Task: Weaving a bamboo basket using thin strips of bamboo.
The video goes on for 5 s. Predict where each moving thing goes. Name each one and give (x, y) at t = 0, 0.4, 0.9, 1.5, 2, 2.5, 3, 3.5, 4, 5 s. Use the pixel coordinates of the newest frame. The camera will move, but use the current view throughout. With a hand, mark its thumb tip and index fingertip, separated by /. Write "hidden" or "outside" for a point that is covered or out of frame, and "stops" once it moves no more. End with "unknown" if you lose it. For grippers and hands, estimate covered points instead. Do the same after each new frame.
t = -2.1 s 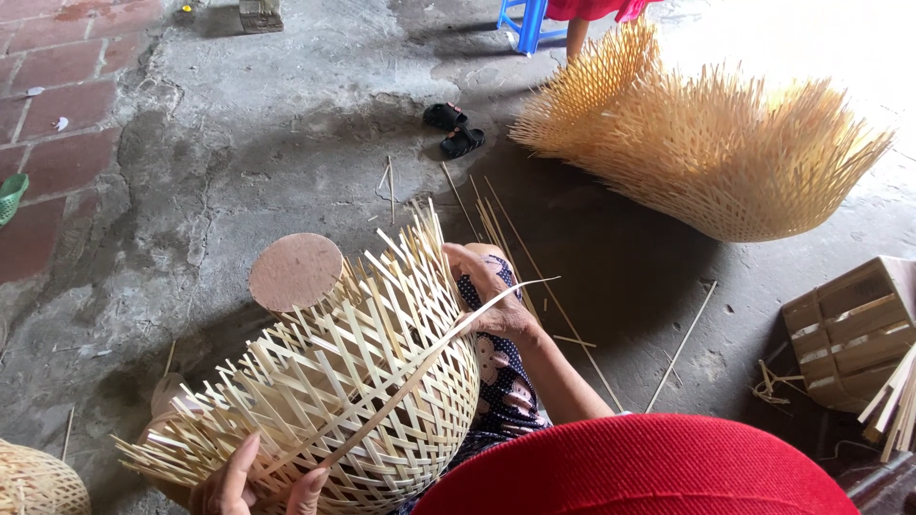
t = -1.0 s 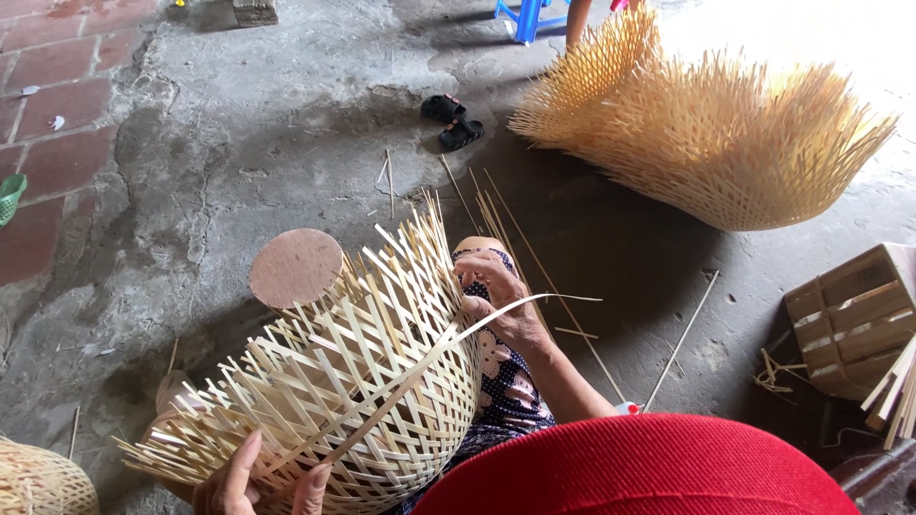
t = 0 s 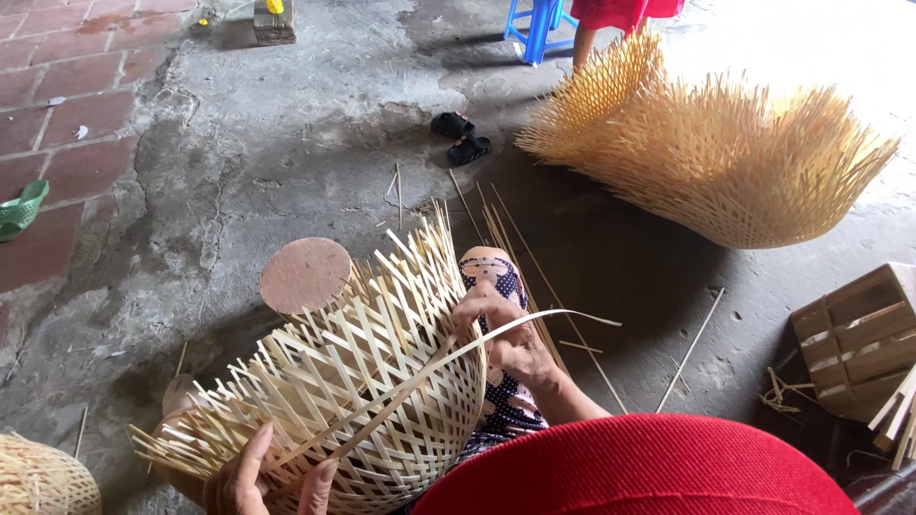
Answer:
long thin bamboo strip: (472, 343) (479, 341) (491, 319) (481, 323) (485, 321) (492, 316) stops
left hand: (283, 464)/(273, 431) (310, 461)/(260, 439) (306, 474)/(270, 440) (334, 472)/(277, 443) (315, 467)/(274, 438) (313, 469)/(277, 436) (340, 463)/(286, 431) (317, 460)/(270, 435) (319, 460)/(275, 429) (310, 453)/(270, 432)
right hand: (493, 374)/(460, 315) (459, 358)/(459, 367) (443, 346)/(437, 356) (436, 354)/(433, 363) (434, 351)/(435, 357) (437, 352)/(436, 359) (437, 349)/(436, 357) (432, 347)/(433, 354) (436, 345)/(437, 353) (433, 342)/(438, 348)

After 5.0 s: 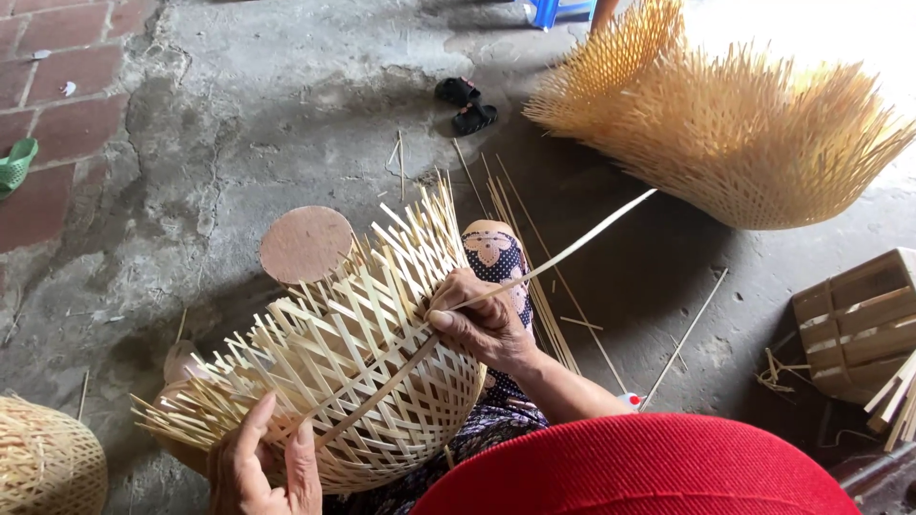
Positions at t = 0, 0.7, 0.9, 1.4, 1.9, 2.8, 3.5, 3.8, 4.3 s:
partly woven bamboo basket: (353, 360) (351, 367) (345, 374) (338, 383) (326, 380) (322, 381) (310, 389) stops
long thin bamboo strip: (490, 293) (459, 316) (454, 320) (448, 316) (428, 323) (404, 467) (409, 477) (402, 487) (396, 494)
left hand: (305, 427)/(264, 405) (319, 432)/(283, 432) (332, 430)/(277, 439) (339, 425)/(296, 415) (356, 424)/(315, 413) (331, 437)/(319, 434) (334, 447)/(311, 443) (334, 444)/(310, 447) (342, 452)/(315, 447)
right hand: (435, 320)/(440, 326) (447, 312)/(453, 320) (451, 313)/(462, 327) (467, 299)/(474, 309) (385, 382)/(370, 344) (335, 387)/(365, 342) (331, 423)/(326, 401) (339, 409)/(346, 362) (333, 404)/(348, 388)

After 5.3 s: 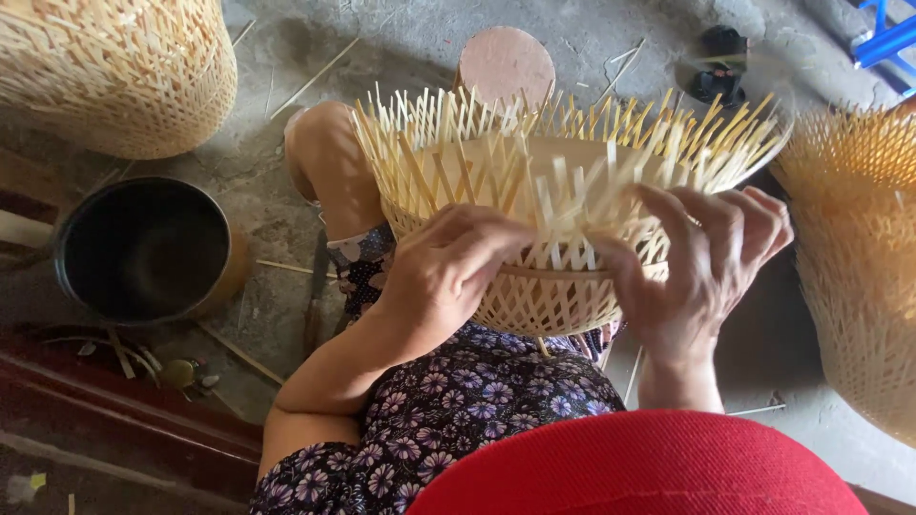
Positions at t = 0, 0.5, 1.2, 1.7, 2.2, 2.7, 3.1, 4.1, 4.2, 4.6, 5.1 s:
partly woven bamboo basket: (551, 212) (559, 207) (556, 208) (564, 205) (580, 202) (551, 207) (557, 206) (564, 187) (586, 192) (580, 197) (595, 198)
long thin bamboo strip: (766, 160) (786, 183) (784, 316) (792, 381) (744, 364) (744, 394) (804, 242) (740, 212) (823, 263) (806, 271) (814, 264)
left hand: (515, 260)/(528, 242) (533, 250)/(531, 236) (564, 244)/(555, 258) (563, 269)/(579, 263) (562, 247)/(569, 238) (567, 260)/(560, 254) (571, 264)/(566, 247) (610, 264)/(654, 225) (620, 262)/(656, 230) (593, 249)/(594, 230) (617, 249)/(614, 229)
right hand: (589, 246)/(647, 199) (597, 237)/(626, 238) (603, 238)/(646, 208) (610, 227)/(652, 202) (589, 240)/(638, 207) (562, 234)/(597, 216) (635, 299)/(634, 297) (690, 242)/(713, 209) (713, 249)/(721, 217) (627, 233)/(658, 201) (674, 247)/(676, 239)

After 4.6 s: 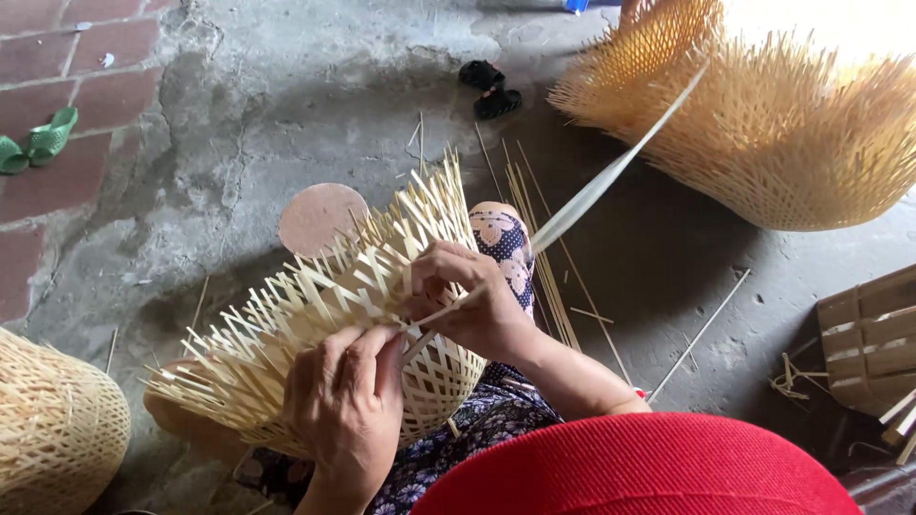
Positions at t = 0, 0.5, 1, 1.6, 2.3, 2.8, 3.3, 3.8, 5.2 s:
partly woven bamboo basket: (351, 322) (351, 321) (341, 337) (339, 332) (340, 337) (347, 338) (346, 333) (344, 343) (338, 345)
long thin bamboo strip: (541, 240) (531, 240) (464, 258) (469, 244) (474, 228) (473, 233) (478, 228) (466, 243) (441, 248)
left hand: (402, 339)/(382, 332) (407, 333)/(385, 328) (386, 345)/(386, 331) (382, 350)/(375, 347) (382, 352)/(376, 343) (391, 355)/(380, 345) (387, 359)/(378, 348) (381, 362)/(375, 346) (370, 367)/(304, 354)
right hand: (405, 316)/(405, 280) (434, 306)/(434, 298) (431, 316)/(422, 292) (398, 307)/(386, 291) (372, 343)/(366, 316) (371, 352)/(353, 320) (365, 345)/(365, 321) (350, 344)/(346, 316) (365, 366)/(356, 349)

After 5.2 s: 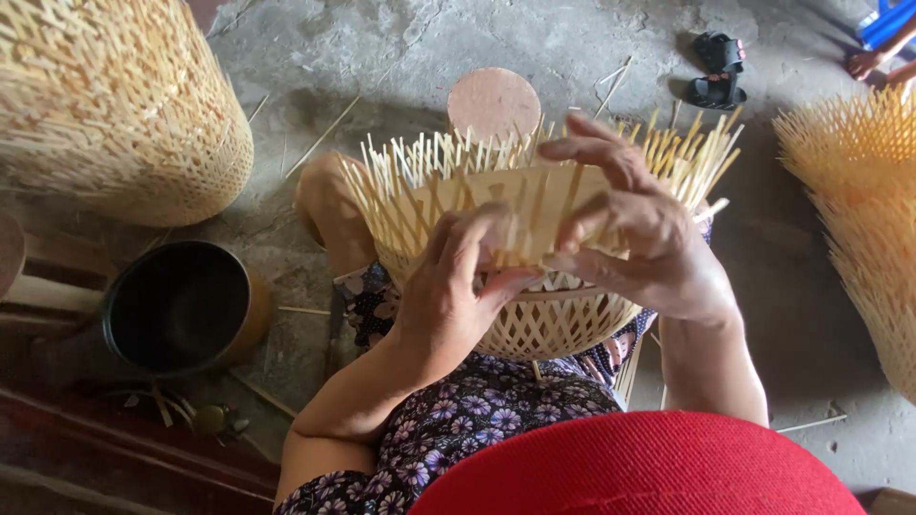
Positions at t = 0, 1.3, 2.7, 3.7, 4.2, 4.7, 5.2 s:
partly woven bamboo basket: (532, 236) (526, 243) (530, 242) (541, 230) (548, 227) (550, 215) (550, 218)
long thin bamboo strip: (708, 212) (693, 219) (687, 233) (737, 218) (759, 211) (766, 273) (767, 301)
left hand: (534, 273)/(499, 224) (513, 277)/(487, 227) (487, 275)/(463, 267) (355, 212)/(353, 188) (362, 212)/(339, 178) (542, 272)/(544, 239) (549, 260)/(546, 252)
right hand: (549, 270)/(556, 251) (510, 276)/(511, 260) (491, 253)/(505, 244) (733, 214)/(735, 192) (735, 233)/(730, 189) (736, 245)/(785, 198) (565, 237)/(610, 204)

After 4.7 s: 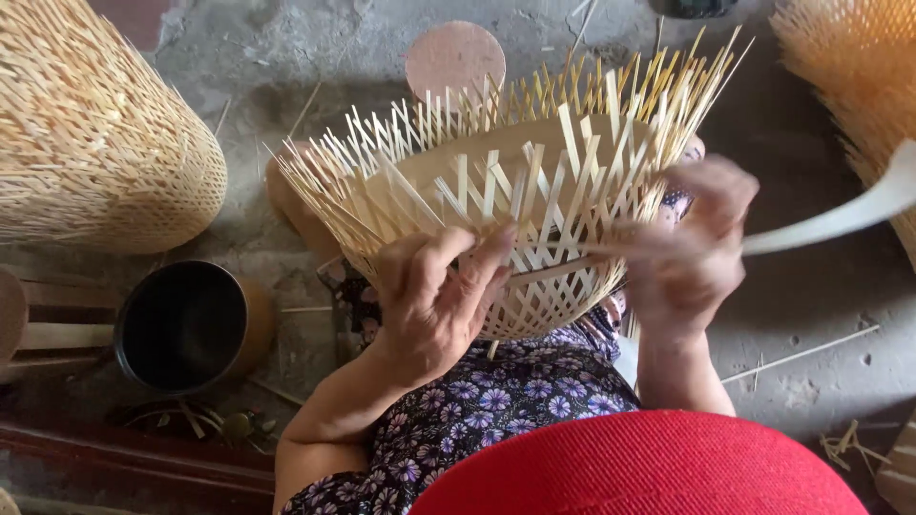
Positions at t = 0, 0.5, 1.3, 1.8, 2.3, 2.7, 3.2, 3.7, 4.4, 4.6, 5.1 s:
partly woven bamboo basket: (504, 207) (501, 212) (491, 220) (517, 208) (527, 215) (515, 216) (529, 206) (515, 208) (473, 207) (486, 213) (533, 218)
long thin bamboo strip: (730, 246) (738, 273) (711, 207) (654, 190) (706, 195) (763, 233) (729, 285) (807, 389) (751, 278) (813, 179) (689, 348)
left hand: (507, 267)/(497, 236) (509, 255)/(499, 251) (508, 256)/(492, 254) (506, 252)/(499, 238) (481, 249)/(471, 243) (498, 255)/(497, 250) (498, 257)/(504, 254) (460, 252)/(457, 242) (426, 247)/(432, 233) (454, 259)/(453, 243) (467, 263)/(469, 254)
right hand: (693, 220)/(738, 162) (523, 228)/(562, 188) (588, 295)/(594, 285) (630, 231)/(658, 220) (589, 225)/(621, 173) (581, 240)/(590, 194) (583, 238)/(609, 212) (535, 227)/(562, 214) (639, 198)/(679, 111) outside (619, 261)/(624, 222)

